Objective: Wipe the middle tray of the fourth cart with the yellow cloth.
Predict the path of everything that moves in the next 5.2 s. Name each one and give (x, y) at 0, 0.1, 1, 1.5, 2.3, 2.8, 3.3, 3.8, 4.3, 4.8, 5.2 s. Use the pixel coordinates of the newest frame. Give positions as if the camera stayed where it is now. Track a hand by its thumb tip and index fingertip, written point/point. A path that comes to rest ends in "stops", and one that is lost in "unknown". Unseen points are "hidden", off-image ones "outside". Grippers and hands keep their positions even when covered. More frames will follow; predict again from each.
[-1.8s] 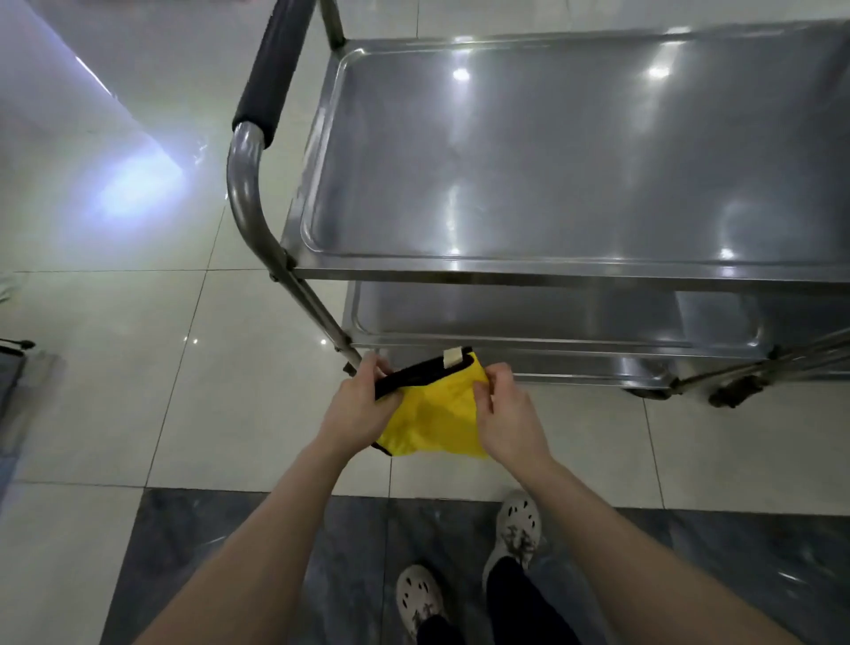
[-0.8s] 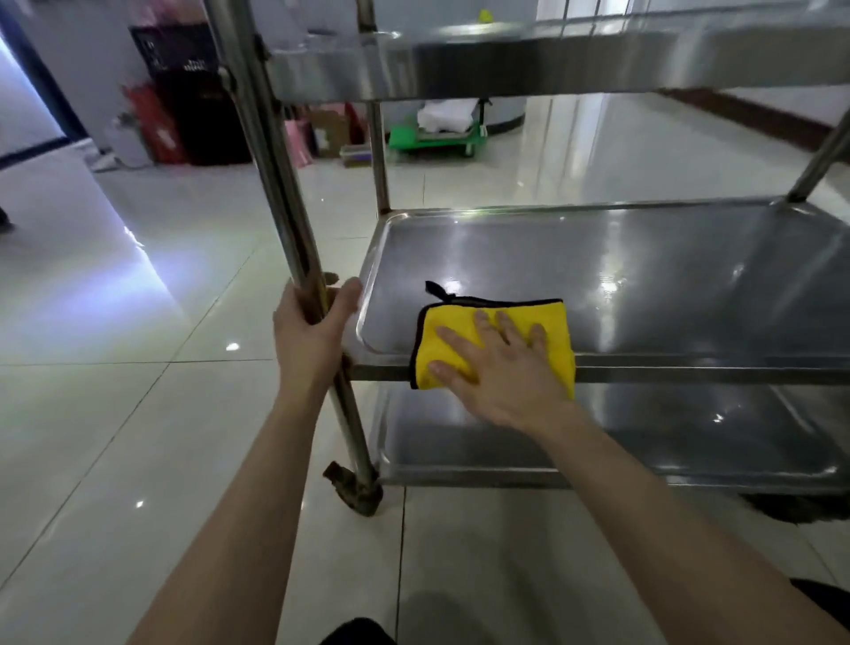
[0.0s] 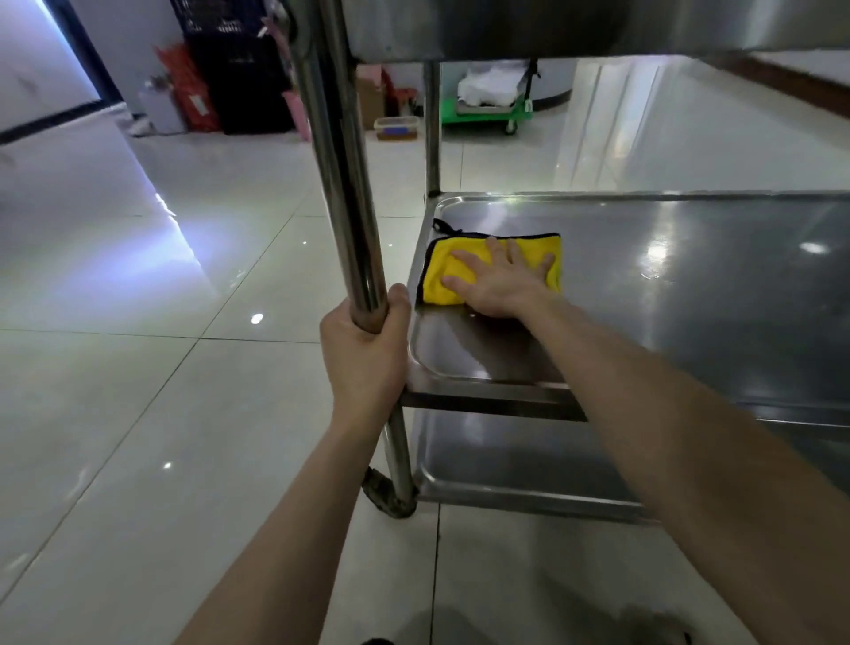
yellow cloth with black trim: (490, 269) (476, 249) (678, 338) (498, 279) (529, 321) (480, 314) (723, 349) (709, 355) (722, 260) (642, 328) (838, 332)
left hand: (397, 287)/(380, 336) (395, 289)/(378, 339) (396, 290)/(388, 331) (390, 296)/(382, 337) (396, 291)/(382, 329) (394, 290)/(386, 337) (490, 336)/(451, 317) (615, 320)/(575, 303) (621, 314)/(573, 289) (612, 305)/(563, 276) (692, 294)/(634, 287)
right hand: (446, 277)/(460, 249) (434, 255)/(449, 233) (622, 343)/(634, 303) (444, 291)/(466, 259) (454, 323)/(519, 279) (430, 332)/(432, 286) (649, 344)/(665, 303) (660, 353)/(656, 307) (670, 261)/(676, 232) (614, 348)/(583, 303) (794, 338)/(776, 289)

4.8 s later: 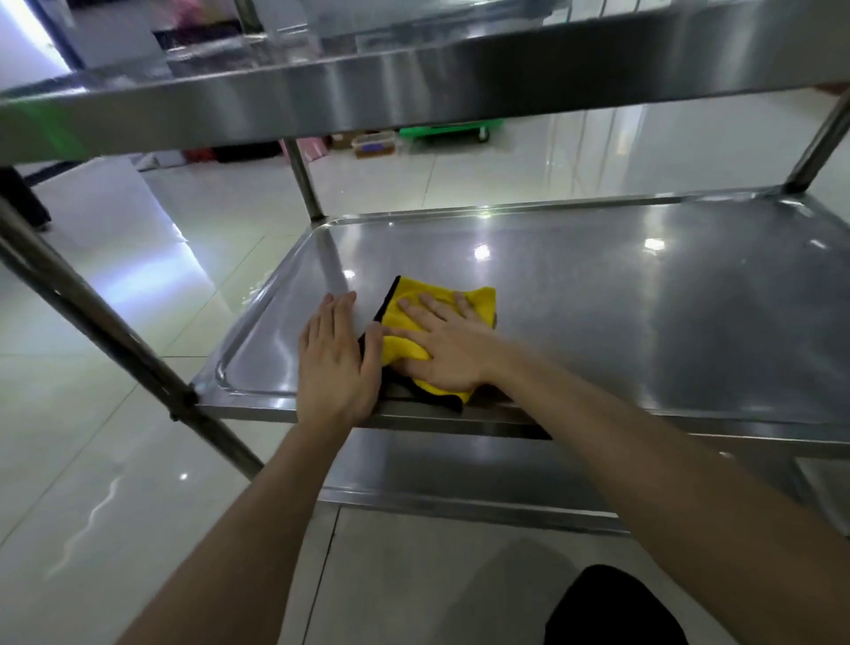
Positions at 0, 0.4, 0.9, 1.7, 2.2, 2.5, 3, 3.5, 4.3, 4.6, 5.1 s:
yellow cloth with black trim: (432, 338) (602, 334) (668, 282) (642, 270) (641, 326) (835, 354) (712, 388) (848, 297) (690, 370) (686, 360) (612, 247)
left hand: (370, 320)/(351, 296) (430, 309)/(409, 303) (542, 320)/(503, 302) (548, 326)/(507, 306) (547, 331)/(513, 314) (557, 344)/(527, 335) (556, 342)/(534, 325) (555, 346)/(531, 320) (537, 347)/(530, 327) (503, 323)/(489, 313) (447, 319)/(430, 305)
right hand: (395, 358)/(384, 318) (553, 342)/(560, 296) (626, 284)/(633, 252) (609, 272)/(615, 242) (594, 336)/(595, 293) (782, 350)/(789, 306) (673, 392)/(660, 345) (777, 289)/(804, 257) (650, 386)/(620, 333) (635, 379)/(622, 321) (553, 252)/(581, 224)

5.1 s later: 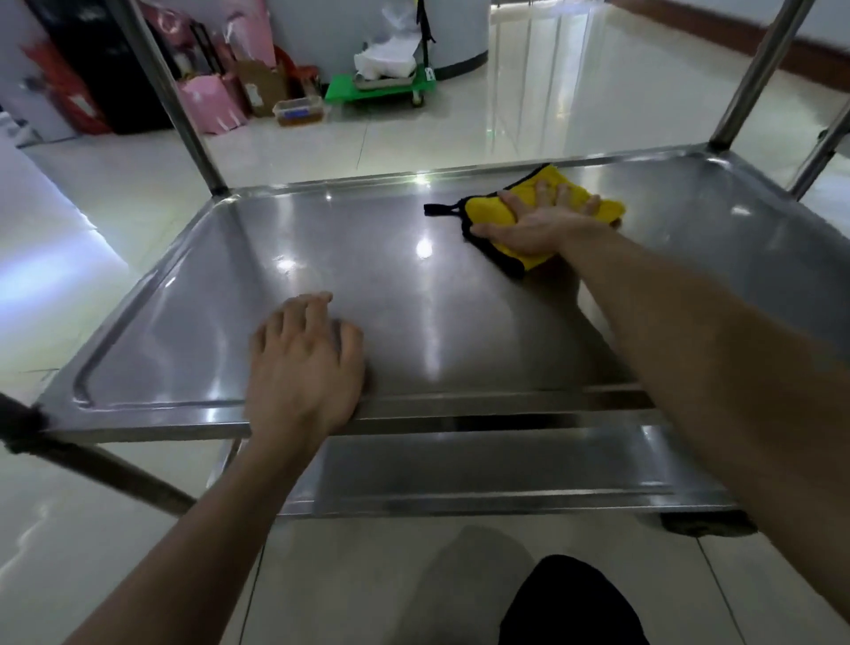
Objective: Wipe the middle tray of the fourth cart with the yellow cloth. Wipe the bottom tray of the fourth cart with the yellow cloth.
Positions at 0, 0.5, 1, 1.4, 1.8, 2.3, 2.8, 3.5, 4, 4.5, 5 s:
yellow cloth with black trim: (538, 218) (423, 280) (412, 380) (399, 381) (256, 398) (223, 279) (168, 402) (334, 496) (301, 528) (325, 504) (351, 478)
left hand: (342, 319)/(329, 300) (321, 323)/(306, 294) (259, 329)/(254, 319) (202, 436)/(151, 335) (14, 411)/outside outside outside (322, 557)/(330, 548) (316, 500)/(317, 452) (293, 490)/(296, 479) (285, 521)/(259, 437)
right hand: (473, 227)/(505, 193) (377, 292)/(374, 260) (354, 416)/(350, 349) (342, 406)/(345, 343) (185, 436)/(216, 360) (139, 293)/(199, 254) (137, 443)/(119, 394) (348, 466)/(371, 443) (352, 516)/(383, 430) (337, 472)/(353, 457) (295, 501)/(317, 453)

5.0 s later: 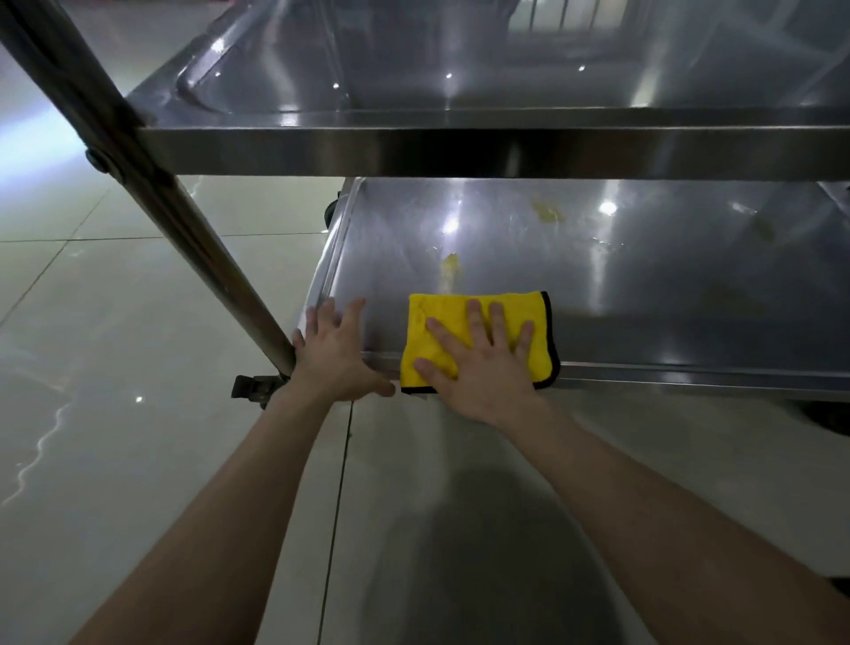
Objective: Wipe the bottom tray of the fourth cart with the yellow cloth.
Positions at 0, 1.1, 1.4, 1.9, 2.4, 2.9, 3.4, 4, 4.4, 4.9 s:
yellow cloth with black trim: (479, 342) (470, 286) (492, 376) (483, 378) (398, 288) (480, 361) (602, 361) (593, 313) (615, 306) (569, 316)
left hand: (397, 387)/(358, 293) (421, 446)/(359, 333) (426, 441)/(358, 322) (306, 364)/(283, 382) (287, 351)/(283, 391) (286, 351)/(294, 385) (424, 496)/(375, 472) (493, 426)/(470, 347) (494, 426)/(471, 333) (486, 423)/(468, 335)
right hand: (415, 362)/(430, 315) (408, 297)/(425, 257) (435, 406)/(437, 352) (418, 403)/(423, 349) (338, 301)/(353, 263) (422, 377)/(430, 331) (526, 367)/(546, 310) (528, 310)/(561, 273) (569, 305)/(578, 270) (515, 323)/(526, 286)

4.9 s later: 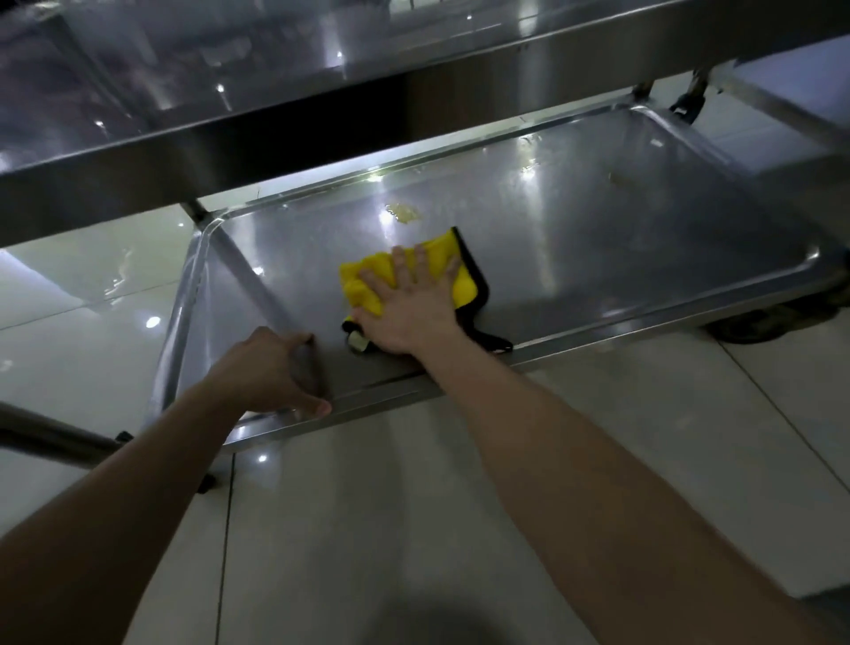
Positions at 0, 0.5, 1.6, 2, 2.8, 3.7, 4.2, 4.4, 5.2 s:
yellow cloth with black trim: (413, 290) (603, 251) (556, 289) (492, 286) (587, 242) (690, 239) (591, 234) (744, 225) (583, 271)
left hand: (334, 416)/(313, 334) (337, 416)/(312, 331) (434, 339)/(418, 304) (416, 346)/(399, 313) (415, 344)/(399, 313) (514, 294)/(478, 264) (515, 294)/(477, 261) (517, 293)/(481, 260) (313, 327)/(285, 302)
right hand: (355, 310)/(368, 272) (557, 255)/(563, 223) (511, 306)/(508, 263) (462, 308)/(449, 269) (551, 246)/(542, 218) (654, 250)/(642, 214) (559, 245)/(551, 214) (699, 226)/(699, 196) (533, 277)/(540, 244)

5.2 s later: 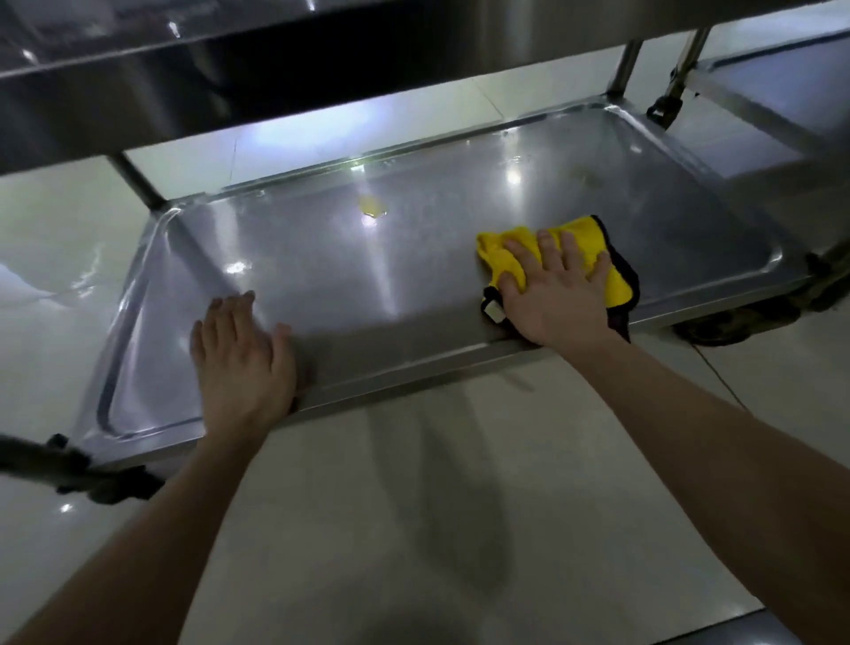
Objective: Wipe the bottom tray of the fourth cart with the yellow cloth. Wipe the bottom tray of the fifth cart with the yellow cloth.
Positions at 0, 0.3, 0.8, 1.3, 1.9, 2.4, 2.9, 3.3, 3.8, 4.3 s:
yellow cloth with black trim: (558, 271) (390, 288) (441, 301) (268, 284) (269, 354) (162, 370) (150, 364) outside (11, 528) hidden
left hand: (271, 325)/(242, 299) (270, 324)/(243, 291) (191, 341)/(169, 317) (162, 354)/(124, 322) outside outside outside outside outside unknown
right hand: (507, 277)/(515, 243) (347, 314)/(338, 275) (406, 330)/(392, 289) (216, 320)/(211, 281) (241, 398)/(218, 366) (119, 431)/(100, 391) (106, 351)/(110, 318) outside outside/(31, 432) unknown

